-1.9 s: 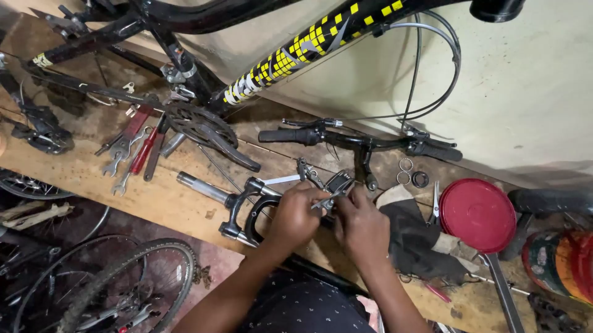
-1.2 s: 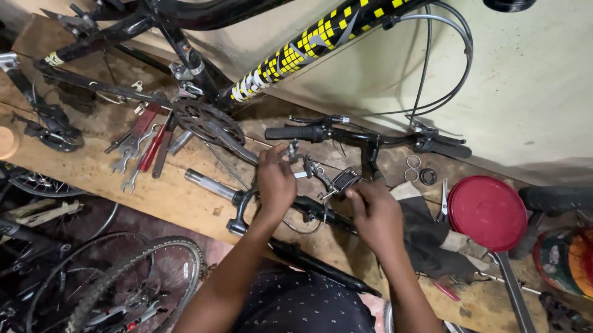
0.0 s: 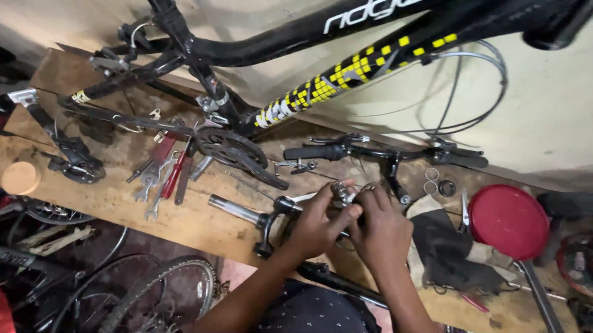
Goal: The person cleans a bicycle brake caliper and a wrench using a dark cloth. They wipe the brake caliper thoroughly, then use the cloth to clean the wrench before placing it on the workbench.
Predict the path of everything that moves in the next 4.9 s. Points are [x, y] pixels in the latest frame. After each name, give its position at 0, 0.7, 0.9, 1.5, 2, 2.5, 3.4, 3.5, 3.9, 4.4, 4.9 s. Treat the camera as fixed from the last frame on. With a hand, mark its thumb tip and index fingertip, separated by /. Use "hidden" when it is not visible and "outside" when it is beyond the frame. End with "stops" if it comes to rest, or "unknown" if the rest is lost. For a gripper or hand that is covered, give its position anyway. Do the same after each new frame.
silver brake caliper arm: [343, 194] [339, 209] [338, 201] [299, 199] [325, 224] [332, 226] [330, 203] [334, 207] [351, 211] [349, 217] [346, 213]
dark cloth: [428, 236] [430, 232] [413, 223] [306, 176] [323, 174] [335, 159] [340, 196] [341, 198] [363, 194] [332, 179] [359, 215]
left hand: [354, 207]/[350, 180] [324, 186]/[332, 193] [323, 175]/[346, 190] [287, 175]/[314, 185] [321, 184]/[332, 178] [325, 195]/[343, 210] [325, 203]/[326, 204] [328, 202]/[327, 198] [334, 198]/[343, 206] [341, 205]/[335, 207] [332, 206]/[334, 209]
right hand: [352, 209]/[358, 204] [462, 240]/[461, 204] [469, 243]/[479, 202] [304, 190]/[311, 179] [325, 183]/[334, 173] [330, 212]/[333, 209] [339, 208]/[335, 196] [344, 204]/[340, 200] [397, 167]/[377, 166] [355, 210]/[347, 203] [380, 194]/[365, 189]

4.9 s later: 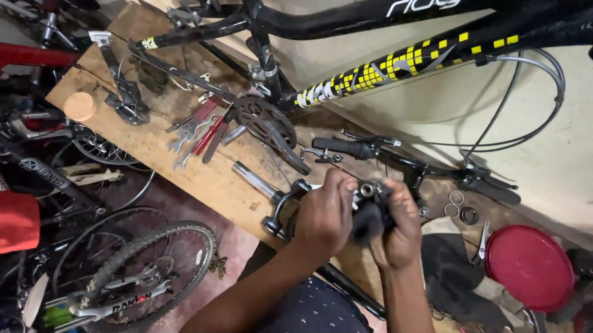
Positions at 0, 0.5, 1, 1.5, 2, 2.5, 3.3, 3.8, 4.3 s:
silver brake caliper arm: [362, 194] [360, 188] [351, 177] [342, 166] [333, 156] [339, 191] [326, 197] [330, 191] [336, 172]
dark cloth: [371, 218] [375, 195] [362, 192] [352, 145] [354, 173] [384, 200] [348, 193] [340, 216] [349, 213]
left hand: [350, 186]/[351, 191] [346, 177]/[352, 175] [348, 158]/[349, 147] [326, 141]/[342, 142] [316, 131]/[352, 138] [343, 153]/[354, 161] [327, 157]/[355, 132] [331, 158]/[361, 145] [322, 135]/[365, 123]
right hand: [399, 192]/[385, 184] [364, 188]/[377, 166] [359, 196]/[358, 164] [337, 195]/[334, 156] [337, 206]/[337, 191] [400, 197]/[404, 188] [343, 207]/[338, 181] [338, 221]/[337, 216] [357, 219]/[357, 228]

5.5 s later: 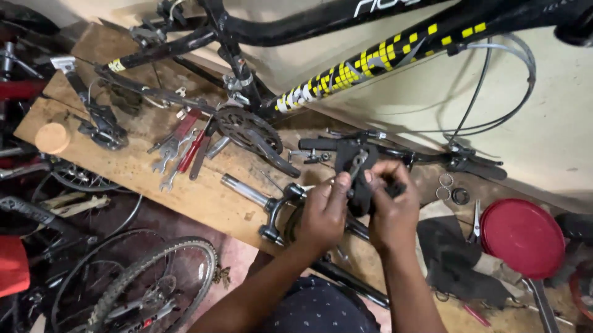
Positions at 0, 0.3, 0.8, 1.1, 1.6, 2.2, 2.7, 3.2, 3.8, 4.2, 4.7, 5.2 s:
silver brake caliper arm: [357, 166] [351, 170] [355, 185] [351, 185] [342, 183] [338, 179] [346, 177] [345, 194] [331, 190] [329, 185] [319, 190] [318, 193]
dark cloth: [358, 180] [356, 190] [365, 204] [363, 206] [357, 205] [351, 205] [354, 217] [354, 226] [366, 216] [354, 214] [345, 218] [347, 238]
left hand: [340, 171]/[339, 200] [338, 180]/[338, 212] [341, 180]/[330, 217] [336, 179]/[338, 212] [326, 171]/[324, 209] [328, 169]/[353, 192] [348, 182]/[341, 176] [347, 190]/[361, 195] [338, 197]/[339, 185] [350, 192]/[341, 172] [338, 190]/[346, 205] [320, 187]/[336, 206]
right hand: [371, 172]/[374, 172] [360, 172]/[356, 182] [367, 189]/[359, 173] [365, 190]/[362, 177] [344, 185]/[343, 188] [341, 191]/[343, 189] [352, 200]/[360, 185] [349, 209]/[377, 204] [380, 194]/[387, 195] [372, 207]/[350, 186] [357, 203]/[359, 209] [345, 223]/[340, 224]

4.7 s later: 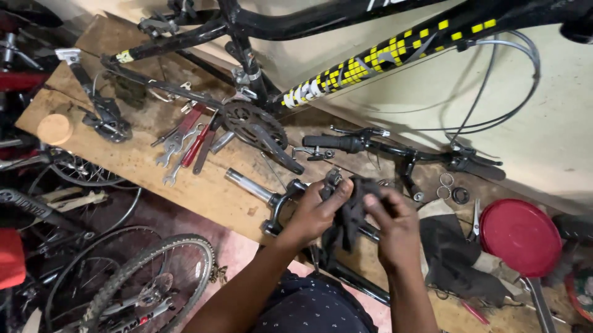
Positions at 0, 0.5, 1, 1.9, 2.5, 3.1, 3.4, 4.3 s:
silver brake caliper arm: [331, 182] [328, 186] [332, 182] [336, 187] [337, 186] [341, 189] [348, 191] [354, 185]
dark cloth: [354, 211] [359, 229] [349, 222] [355, 236] [340, 234] [339, 227] [339, 237] [348, 226]
left hand: [350, 181]/[356, 198] [331, 180]/[346, 199] [324, 180]/[338, 173] [319, 175]/[352, 184] [347, 195]/[355, 184] [338, 196]/[356, 190] [350, 215]/[359, 180] [347, 192]/[353, 190]
right hand: [367, 197]/[369, 203] [357, 214]/[351, 215] [370, 199]/[363, 207] [360, 209]/[363, 218] [346, 209]/[343, 216] [351, 211]/[347, 218] [348, 214]/[341, 216] [365, 206]/[366, 192]

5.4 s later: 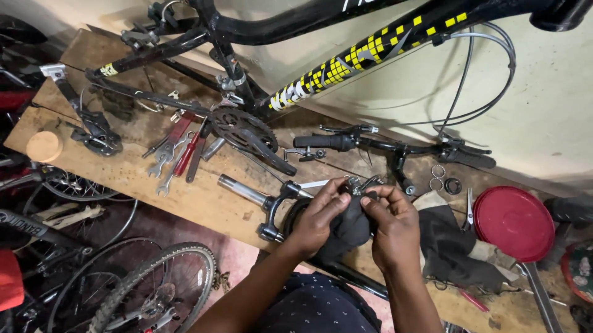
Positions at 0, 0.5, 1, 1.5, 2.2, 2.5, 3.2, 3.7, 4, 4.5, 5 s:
silver brake caliper arm: [354, 187] [359, 193] [359, 197] [357, 198] [363, 204] [363, 207] [370, 210] [358, 191] [350, 183] [349, 178] [347, 155]
dark cloth: [350, 227] [356, 228] [360, 230] [358, 229] [364, 234] [364, 235] [373, 229] [365, 211] [356, 209] [371, 188] [381, 156]
left hand: [345, 196]/[354, 181] [355, 208]/[360, 186] [353, 210]/[359, 192] [347, 205]/[358, 187] [361, 211]/[374, 197] [353, 211]/[369, 199] [357, 215]/[370, 211] [343, 197]/[356, 196] [344, 187]/[348, 182] [338, 183]/[346, 181] [340, 149]/[346, 152]
right hand: [364, 200]/[369, 194] [366, 196]/[368, 191] [373, 194]/[374, 188] [365, 210]/[369, 190] [371, 210]/[379, 194] [370, 211]/[384, 196] [382, 193]/[414, 195] [388, 176]/[400, 175] [348, 206]/[360, 201] [400, 158]/[405, 166] [392, 147]/[390, 148]

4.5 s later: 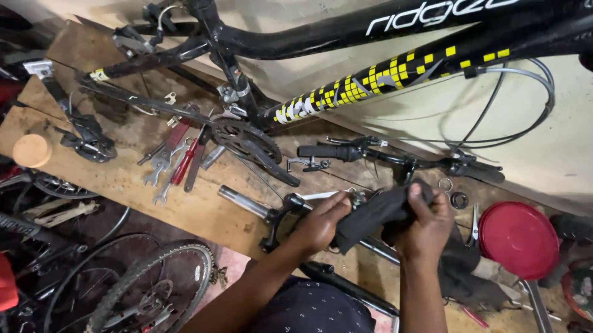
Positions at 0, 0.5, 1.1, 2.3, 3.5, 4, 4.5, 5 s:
silver brake caliper arm: [357, 199] [358, 182] [358, 170] hidden [329, 208] [346, 205] [338, 199] [326, 196]
dark cloth: [380, 213] [394, 183] [369, 161] [353, 170] [346, 202] [363, 205] [373, 191] [344, 194]
left hand: [345, 204]/[353, 201] [351, 178]/[356, 178] [356, 175]/[354, 179] [344, 179]/[341, 191] [337, 211]/[341, 188] [353, 215]/[345, 197] [342, 200]/[346, 201] [324, 194]/[334, 210]
right hand: [412, 184]/[418, 192] [406, 176]/[403, 175] [365, 167]/[377, 183] [369, 162]/[362, 166] [341, 196]/[346, 185] [387, 174]/[372, 181] [381, 188]/[377, 178] [342, 205]/[332, 194]

